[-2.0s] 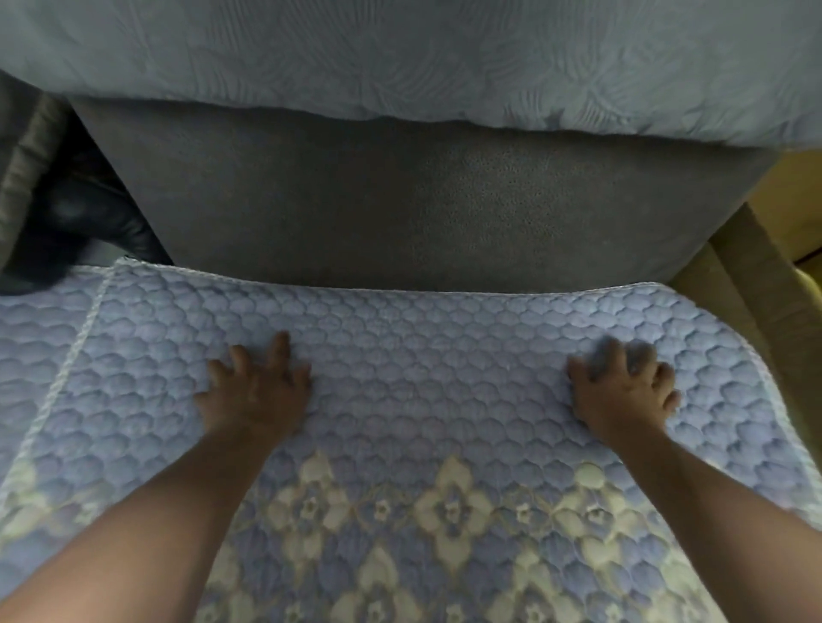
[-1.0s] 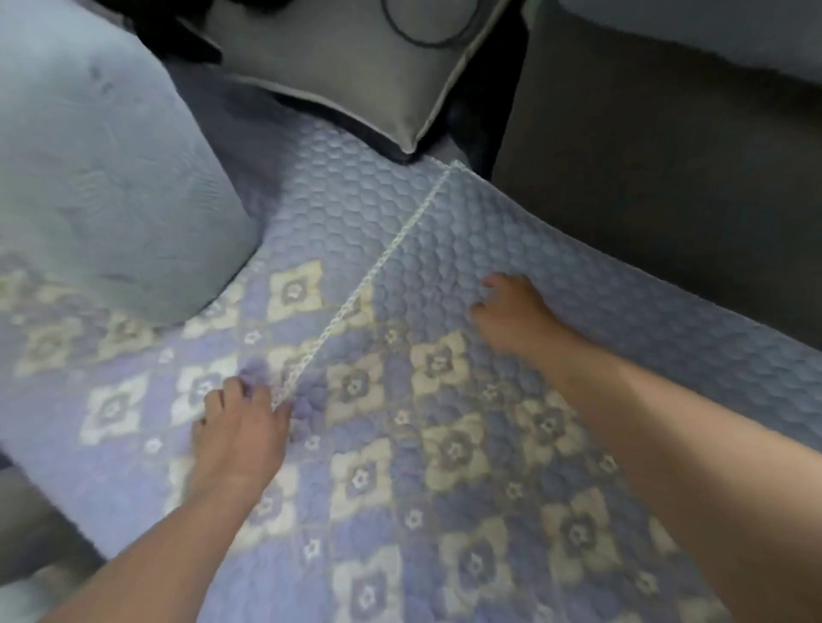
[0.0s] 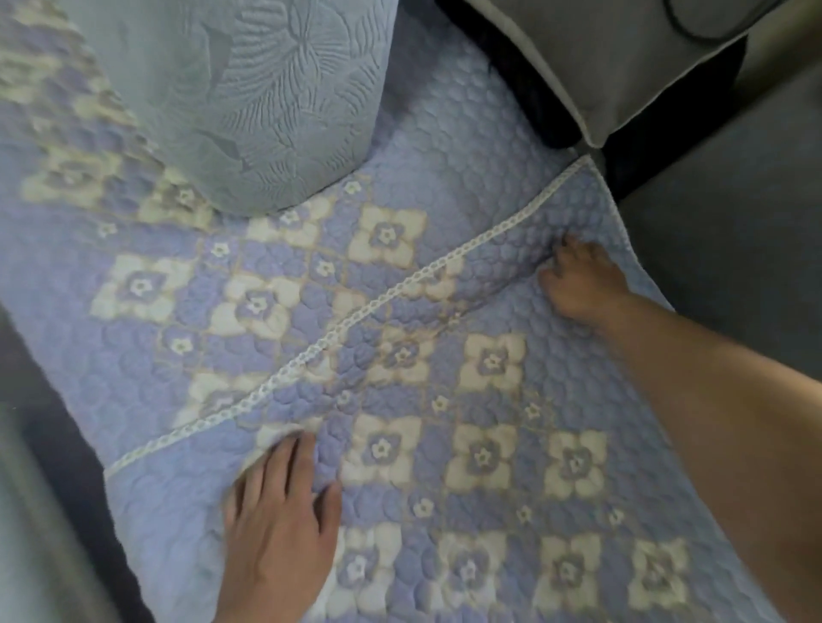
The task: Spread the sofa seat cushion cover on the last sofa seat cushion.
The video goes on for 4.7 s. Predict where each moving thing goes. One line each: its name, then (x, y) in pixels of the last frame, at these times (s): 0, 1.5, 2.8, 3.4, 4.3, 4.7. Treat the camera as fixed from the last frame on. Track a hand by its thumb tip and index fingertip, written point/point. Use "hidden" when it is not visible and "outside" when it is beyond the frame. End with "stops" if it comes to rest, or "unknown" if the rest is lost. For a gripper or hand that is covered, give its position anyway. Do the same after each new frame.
lavender quilted floral seat cover: (495, 565) (502, 504) (495, 494) (503, 497) (500, 589) (490, 613)
left hand: (329, 486)/(305, 442) (465, 379)/(431, 357) (472, 311)/(454, 311) (473, 321)/(463, 329) (320, 491)/(285, 449) (264, 498)/(252, 467)
right hand: (542, 269)/(558, 240) (561, 284)/(557, 280) (526, 261)/(529, 239) (470, 300)/(461, 277) (347, 426)/(359, 413) (317, 438)/(337, 423)

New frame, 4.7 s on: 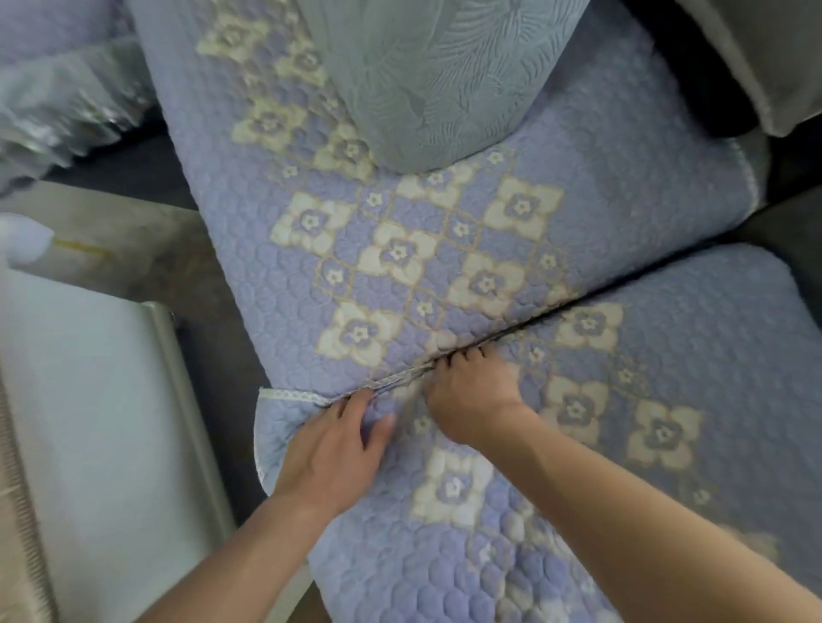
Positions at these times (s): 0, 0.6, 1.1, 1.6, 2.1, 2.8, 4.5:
lavender quilted floral seat cover: (578, 565) (552, 560) (543, 555) (570, 593) outside outside (606, 406)
left hand: (388, 414)/(371, 391) (335, 425)/(335, 429) (320, 423)/(328, 434) (375, 408)/(372, 393) (331, 419)/(335, 417) (504, 378)/(500, 353) (580, 243)/(599, 209)
right hand: (430, 379)/(445, 373) (386, 405)/(386, 390) (393, 390)/(407, 379) (491, 333)/(506, 343) (507, 409)/(523, 367) (684, 417)/(700, 373) (640, 262)/(649, 253)

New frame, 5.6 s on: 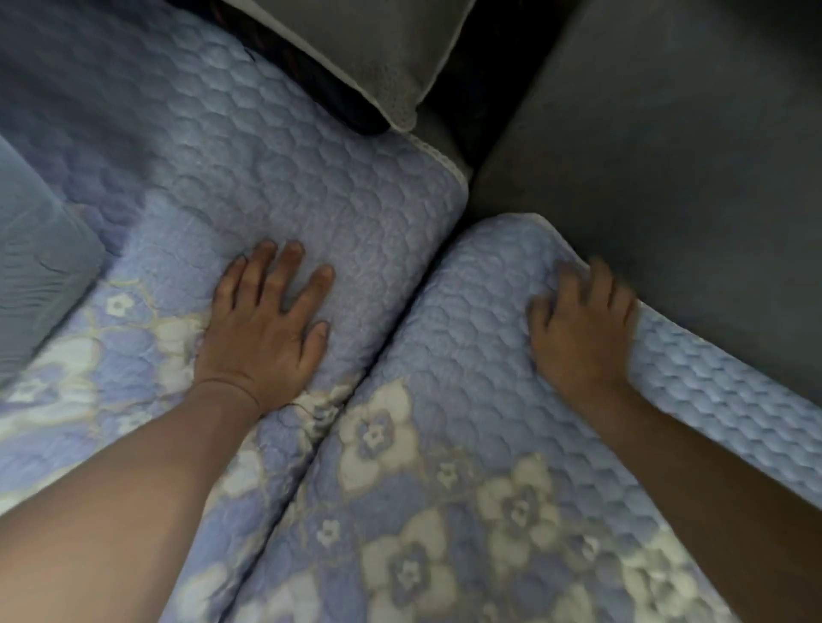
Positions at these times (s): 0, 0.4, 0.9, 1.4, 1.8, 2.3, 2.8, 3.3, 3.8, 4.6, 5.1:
lavender quilted floral seat cover: (514, 565) outside outside outside outside outside outside outside outside outside outside
left hand: (319, 321)/(316, 267) (439, 399)/(420, 341) outside/(689, 607) outside/(724, 578) outside outside outside outside outside (500, 520)/(491, 437) (469, 524)/(473, 450)
right hand: (535, 300)/(552, 269) (766, 583)/(759, 532) outside outside outside outside outside outside outside (572, 400)/(591, 352) (579, 443)/(598, 397)

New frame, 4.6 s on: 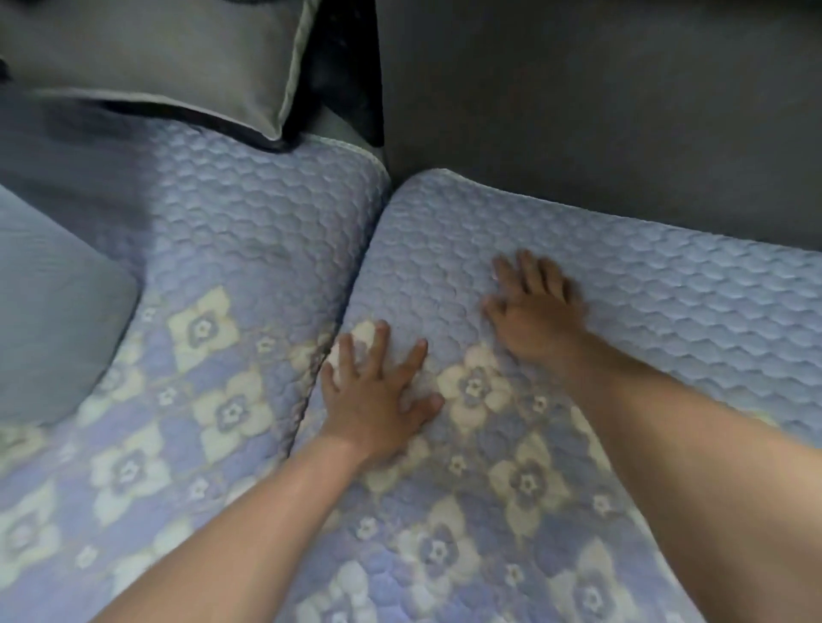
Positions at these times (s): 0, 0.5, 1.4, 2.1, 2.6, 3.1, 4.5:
lavender quilted floral seat cover: (578, 488) (581, 473) (568, 424) stops
long gray embossed cushion: (45, 308) (45, 308) outside outside outside outside outside
left hand: (436, 395)/(421, 339) (407, 399)/(405, 350) outside outside outside unknown
right hand: (484, 297)/(499, 257) (488, 324)/(513, 290) outside outside unknown

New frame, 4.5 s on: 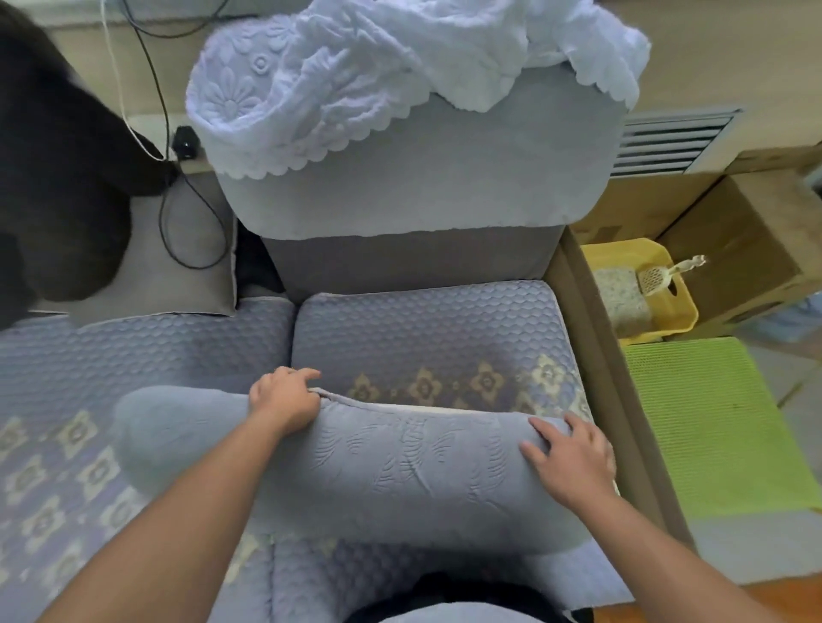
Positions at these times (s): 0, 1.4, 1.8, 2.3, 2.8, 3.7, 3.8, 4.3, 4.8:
long gray embossed cushion: (372, 462) (417, 276) (419, 275) (419, 281) (424, 280) (421, 282) (423, 283) (415, 279) (424, 282)
left hand: (310, 394)/(316, 376) (267, 253)/(229, 273) (320, 239)/(300, 232) (353, 260)/(341, 242) (426, 234)/(404, 231) (387, 236)/(360, 236) (383, 230)/(359, 238) (399, 242)/(371, 240) (390, 236)/(380, 237)
right hand: (524, 436)/(532, 416) (551, 236)/(589, 258) (522, 231)/(539, 228) (491, 248)/(508, 232) (431, 238)/(442, 232) (436, 236)/(449, 226) (434, 234)/(448, 224) (469, 241)/(477, 224) (540, 222)/(549, 216)

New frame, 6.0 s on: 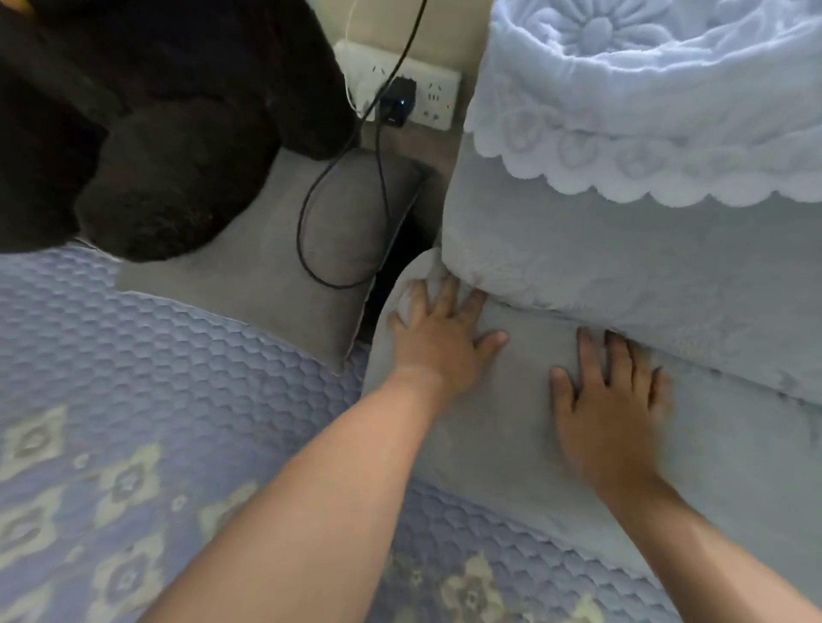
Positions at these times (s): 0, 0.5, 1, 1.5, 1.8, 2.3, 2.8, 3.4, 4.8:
long gray embossed cushion: (629, 462) (643, 461) (660, 481) (675, 477) (747, 506) outside outside outside hidden
white floral lace cover: (668, 83) (668, 83) (668, 83) (668, 83) (668, 83) (668, 83) (719, 135) (747, 411) (620, 299)
left hand: (499, 333)/(474, 288) (376, 366)/(394, 372) (396, 361)/(408, 368) (532, 385)/(483, 332) (580, 466)/(572, 390) (689, 454)/(638, 406) outside unknown
right hand: (562, 374)/(591, 335) (573, 379)/(605, 340) (575, 386)/(603, 340) (655, 498)/(678, 446) outside outside outside unknown

